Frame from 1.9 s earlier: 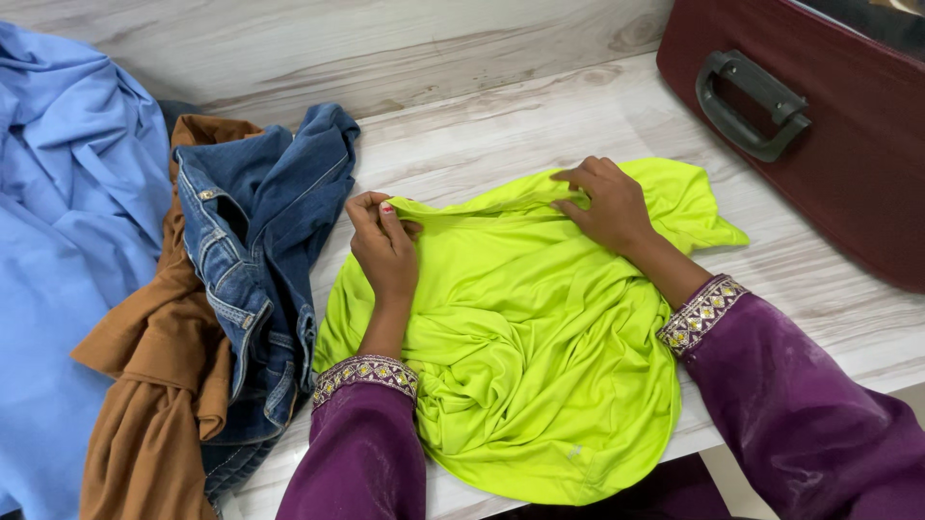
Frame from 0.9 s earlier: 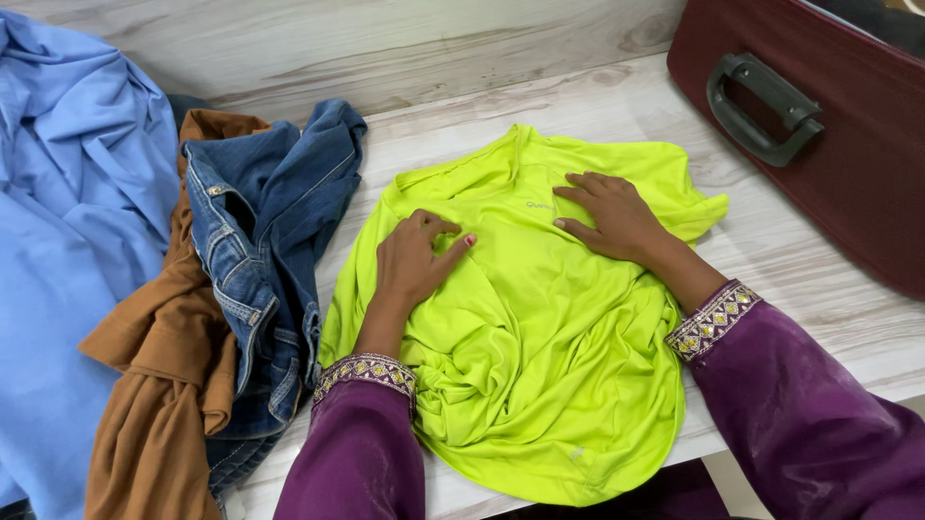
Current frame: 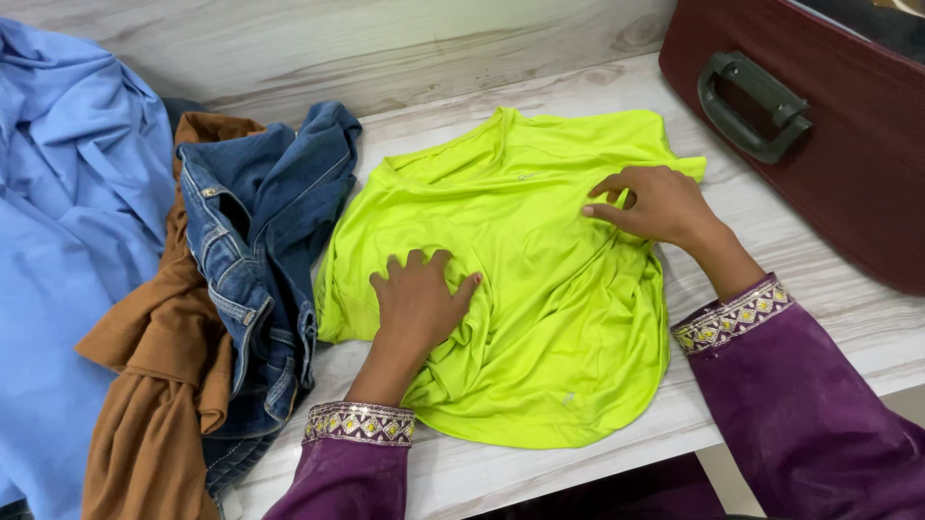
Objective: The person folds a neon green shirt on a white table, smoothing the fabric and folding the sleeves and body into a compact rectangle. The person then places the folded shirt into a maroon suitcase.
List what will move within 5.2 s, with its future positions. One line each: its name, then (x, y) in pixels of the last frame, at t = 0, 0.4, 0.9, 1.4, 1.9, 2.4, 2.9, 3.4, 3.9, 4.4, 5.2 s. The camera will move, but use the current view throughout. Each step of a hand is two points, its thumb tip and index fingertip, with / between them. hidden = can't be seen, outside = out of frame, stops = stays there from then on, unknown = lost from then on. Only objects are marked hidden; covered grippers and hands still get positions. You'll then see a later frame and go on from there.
neon green shirt: (509, 274) (507, 239) (508, 224) (505, 179) (534, 187) (525, 184) (547, 242) (548, 266) (533, 234) (530, 226) (528, 208)
left hand: (472, 276)/(445, 249) (397, 206)/(393, 193) (441, 338)/(447, 269) (386, 263)/(383, 241) (375, 233)/(367, 242) (375, 263)/(373, 244) (352, 300)/(364, 277) (476, 270)/(454, 226) (443, 251)/(427, 216) (372, 273)/(379, 245) (436, 252)/(410, 218)
right hand: (591, 219)/(599, 197) (579, 211)/(580, 171) (637, 265)/(601, 217) (627, 198)/(625, 182) (732, 125)/(725, 108) (701, 153)/(698, 125) (814, 193)/(786, 168) (592, 243)/(589, 204) (578, 239)/(575, 205) (662, 176)/(654, 171) (595, 225)/(605, 180)

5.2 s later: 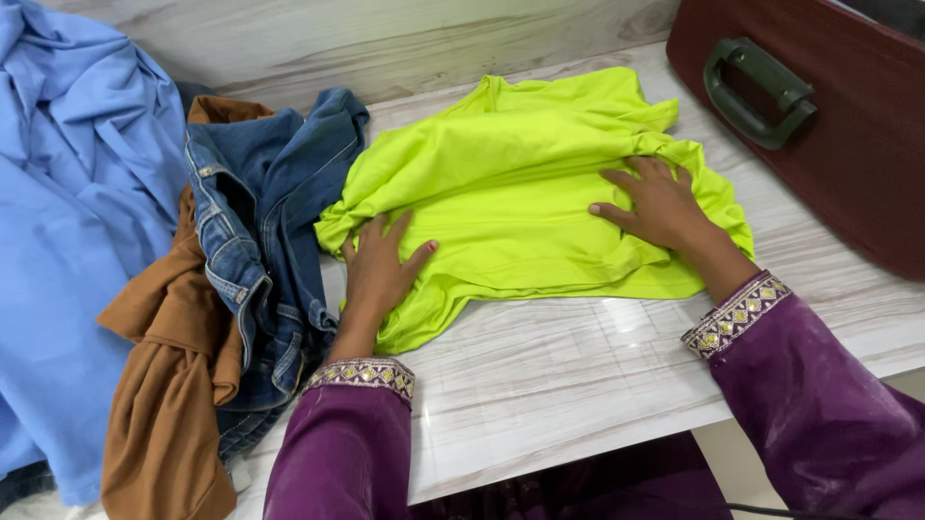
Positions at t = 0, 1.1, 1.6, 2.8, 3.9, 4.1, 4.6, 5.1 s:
neon green shirt: (528, 199) (525, 183) (519, 181) (533, 180) (526, 191) (534, 184) (491, 201) (483, 186)
left hand: (436, 242)/(410, 209) (434, 269)/(439, 247) (394, 245)/(400, 236) (481, 312)/(488, 257) (492, 256)/(465, 216) (569, 289)/(532, 206) (411, 220)/(408, 219) (373, 209)/(381, 212)
right hand: (594, 217)/(604, 172) (523, 303)/(499, 297) (622, 175)/(615, 162) (556, 277)/(552, 214) (575, 239)/(570, 204) (559, 261)/(543, 238) (567, 308)/(547, 259) (579, 221)/(577, 209)

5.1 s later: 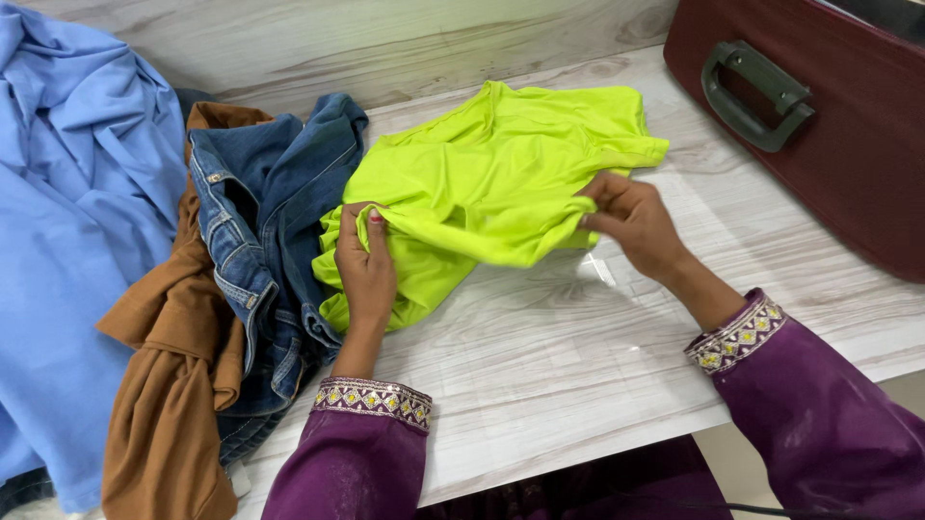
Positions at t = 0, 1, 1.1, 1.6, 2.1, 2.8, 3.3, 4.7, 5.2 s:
neon green shirt: (484, 188) (481, 193) (480, 194) (491, 190) (503, 222) (568, 225) (562, 232) hidden (542, 233)
left hand: (374, 211)/(381, 214) (388, 217)/(392, 222) (382, 215)/(386, 219) (408, 225)/(409, 232) (442, 245)/(439, 232) (486, 284)/(483, 240) (436, 274)/(415, 255) unknown
right hand: (581, 221)/(579, 210) (576, 223)/(572, 213) (585, 229)/(575, 222) (686, 144)/(692, 177) (526, 348)/(493, 299) (577, 270)/(582, 228) (652, 294)/(631, 224) unknown

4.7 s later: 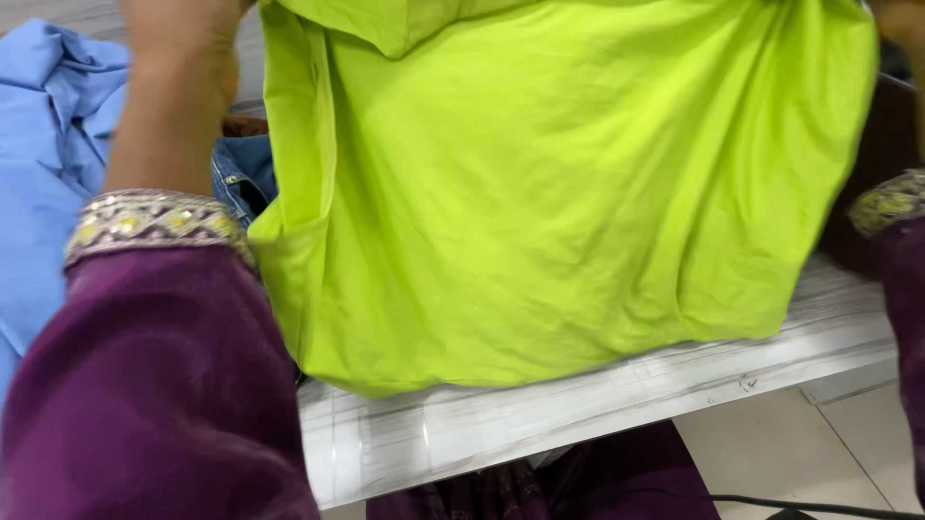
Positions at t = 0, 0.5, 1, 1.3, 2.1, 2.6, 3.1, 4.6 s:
neon green shirt: hidden (533, 228) (541, 191) (532, 199) (540, 194) (541, 209) (539, 197) (544, 212)

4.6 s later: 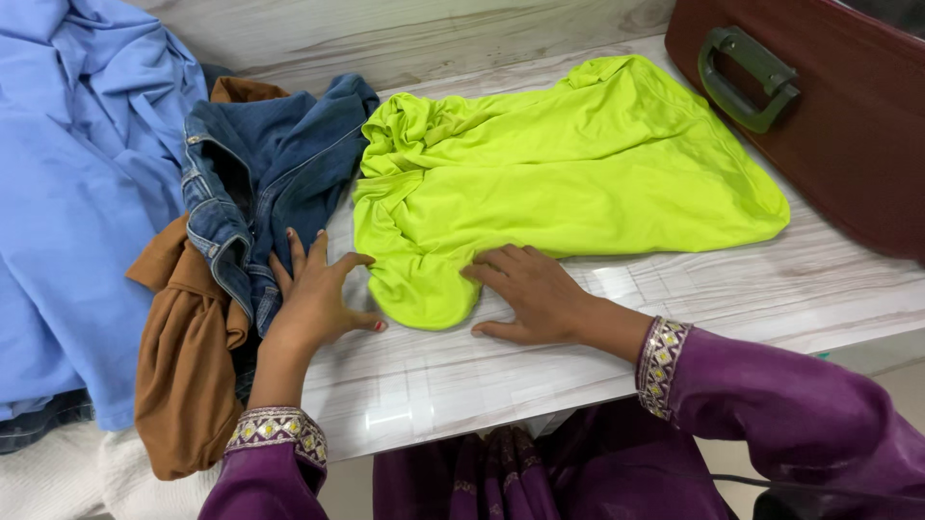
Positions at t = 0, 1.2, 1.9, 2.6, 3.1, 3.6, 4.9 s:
neon green shirt: (556, 181) (558, 196) (548, 199) (552, 202) (557, 195) hidden (548, 199)
blue denim jeans: (267, 188) (267, 188) (210, 183) (177, 146) (152, 201) (115, 281) (115, 281)
brown garment: (188, 311) (188, 311) (188, 311) (188, 311) (188, 311) (315, 257) (210, 174)
left hand: (383, 332)/(370, 261) (396, 332)/(412, 303) (311, 202)/(267, 156) (159, 152)/(114, 126) unknown
right hand: (479, 325)/(469, 278) (516, 315)/(509, 298) (527, 262)/(520, 210) stops

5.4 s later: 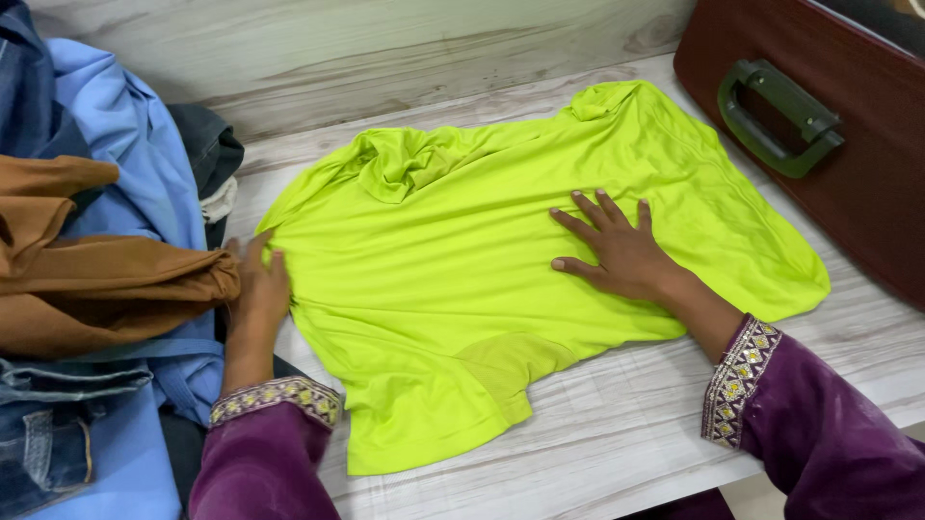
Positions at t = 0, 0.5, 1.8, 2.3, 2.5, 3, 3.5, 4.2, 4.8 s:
neon green shirt: (535, 253) (522, 248) (511, 268) (489, 251) (494, 231) (510, 226) (504, 242) (505, 240) (521, 261)
left hand: (292, 250)/(279, 226) (437, 274)/(420, 225) (305, 127)/(262, 91) (348, 245)/(321, 203) (312, 222)/(288, 188) (282, 404)/(223, 345) (295, 381)/(298, 335) (363, 443)/(345, 419) (293, 458)/(298, 454)
right hand: (557, 267)/(557, 209) (557, 268)/(557, 205) (605, 86)/(626, 40) (565, 197)/(567, 147) (569, 182)/(569, 129) (632, 258)/(628, 202) (651, 249)/(645, 210) (767, 292)/(765, 252) (827, 237)/(815, 245)

